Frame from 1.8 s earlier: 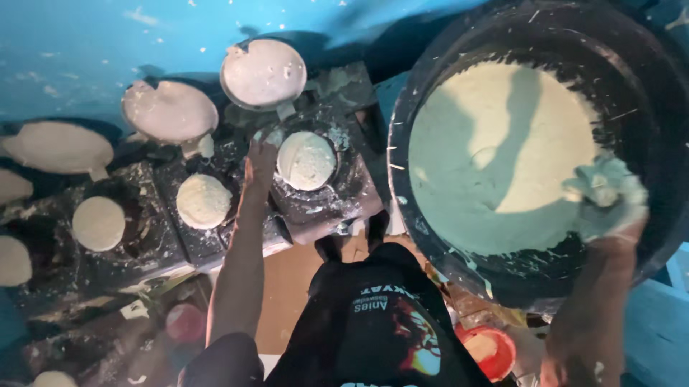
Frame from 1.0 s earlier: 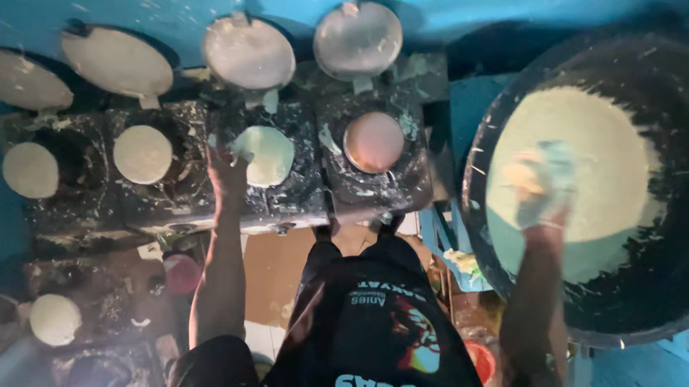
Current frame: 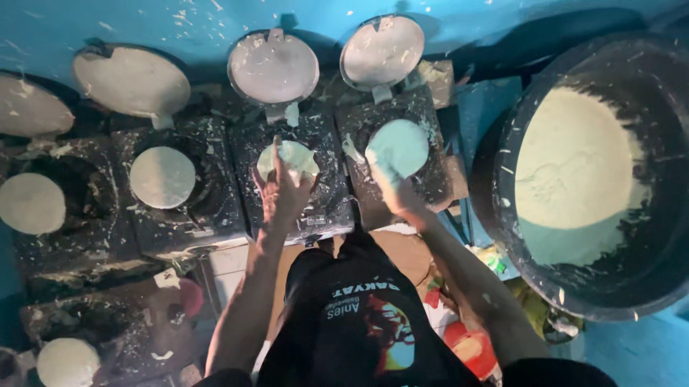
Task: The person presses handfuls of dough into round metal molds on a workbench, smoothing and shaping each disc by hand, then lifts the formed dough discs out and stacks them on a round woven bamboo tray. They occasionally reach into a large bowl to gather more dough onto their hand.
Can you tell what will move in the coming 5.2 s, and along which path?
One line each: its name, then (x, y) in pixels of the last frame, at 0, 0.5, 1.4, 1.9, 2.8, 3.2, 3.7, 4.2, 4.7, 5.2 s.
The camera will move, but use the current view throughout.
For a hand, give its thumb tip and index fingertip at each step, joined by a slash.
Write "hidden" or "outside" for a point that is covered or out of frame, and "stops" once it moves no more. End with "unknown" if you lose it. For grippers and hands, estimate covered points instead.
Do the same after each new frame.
lump of sticky dough: (394, 153) (410, 144) (476, 136) (373, 181) (280, 177) (295, 164) (300, 154) (337, 142) (305, 171) (192, 165)
stack of thin dough discs: (289, 163) (306, 167) (305, 172) (177, 158) (84, 200) (105, 197) (146, 181) (133, 169) (116, 181) outside
left hand: (310, 178)/(276, 141) (317, 169)/(287, 135) (294, 197)/(274, 158) (180, 157)/(163, 138) (177, 210)/(168, 172) (174, 207)/(158, 162) (175, 181)/(146, 157) (185, 173)/(121, 161) (187, 190)/(135, 166) outside
right hand: (381, 176)/(382, 162) (391, 148)/(399, 135) (490, 122)/(456, 119) (388, 165)/(359, 171) (260, 198)/(262, 176) (279, 175)/(286, 154) (283, 169)/(286, 146) (343, 125)/(324, 128) (315, 140)/(302, 148) (182, 157)/(178, 160)

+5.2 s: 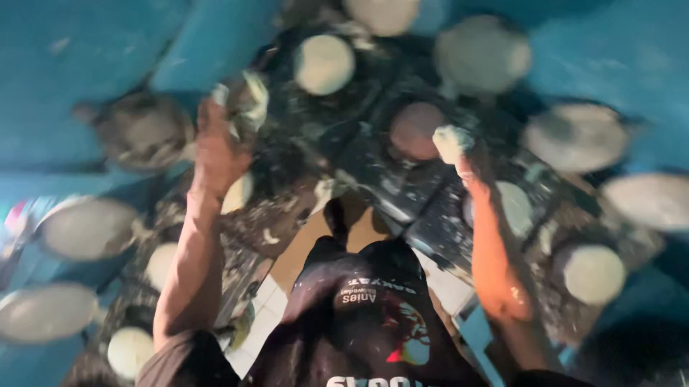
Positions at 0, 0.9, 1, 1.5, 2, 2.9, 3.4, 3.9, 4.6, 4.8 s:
lump of sticky dough: (452, 143) (444, 134) (435, 133) (426, 140) (464, 150) (465, 173) (485, 169) (468, 181) (489, 147) (458, 136)
stack of thin dough discs: (250, 104) (226, 191) (232, 192) (233, 182) (233, 175) stops
left hand: (247, 133)/(229, 102) (224, 218)/(215, 199) (226, 223)/(219, 201) (267, 187)/(251, 156) (335, 110)/(348, 62) (325, 42)/(327, 34) (296, 43)/(298, 46) (291, 47)/(296, 52) (330, 74)/(316, 48) (240, 127)/(227, 104)
right hand: (457, 133)/(443, 129) (431, 152)/(439, 156) (415, 148)/(429, 135) (420, 145)/(424, 134) (486, 152)/(486, 146) (487, 167)/(483, 165) (519, 166)/(489, 157) (478, 167)/(455, 162) (507, 138)/(487, 120) (482, 124)/(456, 128)

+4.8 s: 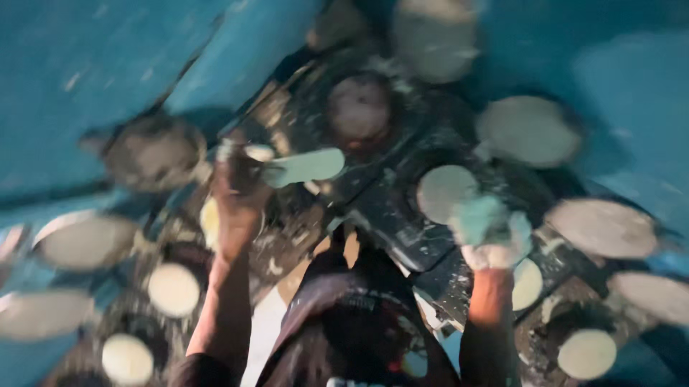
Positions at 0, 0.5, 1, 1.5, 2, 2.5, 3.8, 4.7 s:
lump of sticky dough: (487, 224) (396, 92) (379, 99) (396, 88) (454, 71) (414, 111) (235, 213) (260, 177)
stack of thin dough discs: (215, 220) (225, 219) (228, 220) (239, 220) (232, 222) (224, 215) (152, 307) (164, 300)
left hand: (258, 173)/(247, 144) (219, 240)/(187, 217) (217, 233)/(192, 215) (232, 217)/(217, 198) (265, 251)/(233, 224) (258, 224)/(211, 203) (199, 313)/(166, 287) (219, 286)/(169, 282)
right hand: (515, 218)/(486, 217) (389, 106)/(398, 90) (363, 124)/(375, 99) (377, 103)/(397, 82) (439, 75)/(458, 79) (431, 86)/(416, 94) (224, 230)/(216, 208) (250, 161)/(251, 151)

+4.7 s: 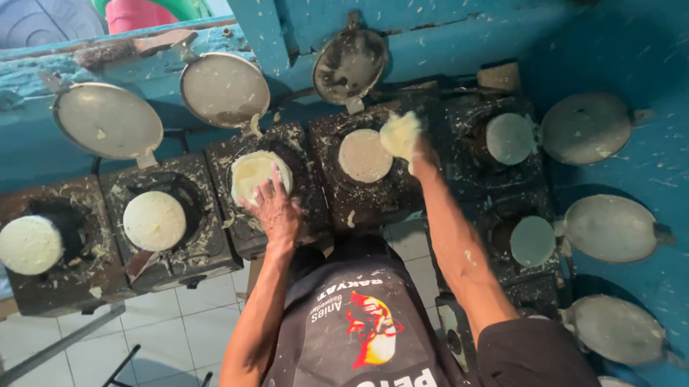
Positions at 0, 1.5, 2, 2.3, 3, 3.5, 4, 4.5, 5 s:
lump of sticky dough: (401, 135) (265, 166) (271, 172) (270, 170) (311, 148) (190, 211) (175, 207) (173, 198) (158, 215)
stack of thin dough discs: (261, 177) (121, 226) (125, 227) (131, 226) (128, 222) outside outside outside outside
left hand: (295, 201)/(270, 166) (183, 245)/(160, 207) (193, 246)/(153, 212) (189, 247)/(151, 213) (169, 233)/(117, 210) (6, 256)/outside (67, 254)/(6, 223) (77, 260)/(13, 238) (79, 260)/(21, 238)
right hand: (414, 117)/(404, 112) (252, 183)/(249, 156) (268, 173)/(271, 150) (252, 186)/(251, 165) (326, 129)/(299, 131) (191, 223)/(184, 212) (165, 211)/(171, 188) (161, 193)/(175, 175) (155, 203)/(166, 187)

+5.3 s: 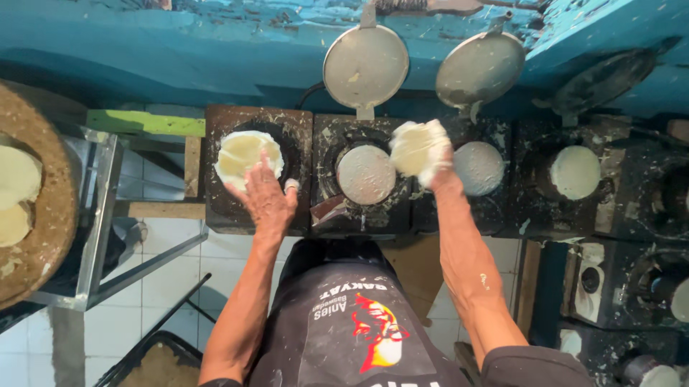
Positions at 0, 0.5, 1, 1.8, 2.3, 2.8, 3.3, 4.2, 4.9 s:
lump of sticky dough: (420, 148) (421, 173) (329, 193) (342, 263) (294, 183) (278, 154) (254, 160) (344, 207) outside
stack of thin dough discs: (249, 158) (244, 144) (33, 148) (8, 173) (8, 173) (8, 173) (8, 173) (8, 173) hidden
left hand: (291, 188)/(261, 151) (254, 158)/(218, 129) outside (269, 93)/(244, 46) (201, 201)/(182, 177) (190, 183)/(214, 171) (187, 179)/(215, 169) (215, 221)/(219, 204) (428, 302)/(441, 295)
right hand: (435, 129)/(416, 127) (402, 160)/(392, 149) (337, 163)/(313, 171) (340, 259)/(331, 250) (285, 186)/(279, 172) (259, 172)/(260, 156) (246, 160)/(249, 143) (351, 211)/(342, 195) outside

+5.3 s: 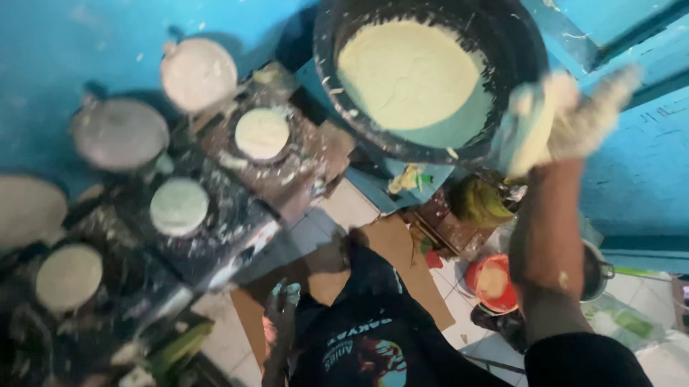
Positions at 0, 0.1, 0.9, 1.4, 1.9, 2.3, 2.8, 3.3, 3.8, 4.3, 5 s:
lump of sticky dough: (533, 127) (522, 87) (410, 87) (424, 139) (453, 107) (476, 80) (476, 98) (369, 93) (265, 150) (264, 143) (284, 116)
stack of thin dough discs: (262, 133) (262, 133) (262, 133) (262, 133) (262, 133) (257, 134) (262, 141) (169, 213) (177, 216) (171, 209) (172, 215)
left hand: (294, 293)/(285, 280) (297, 281)/(288, 270) (403, 129)/(405, 112) (405, 131)/(404, 115) (272, 146)/(263, 137) (205, 132)/(210, 115) (264, 132)/(236, 118) (160, 218)/(126, 212) (174, 232)/(136, 227) (198, 214)/(151, 199) (217, 232)/(177, 208)
right hand: (554, 99)/(557, 76) (508, 83)/(517, 65) (408, 103)/(409, 91) (437, 148)/(422, 142) (551, 11)/(536, 6) (478, 62)/(467, 73) (486, 83)/(470, 89) (365, 82)/(355, 81) (268, 172)/(257, 159) (266, 162)/(256, 147) (286, 115)/(282, 101)

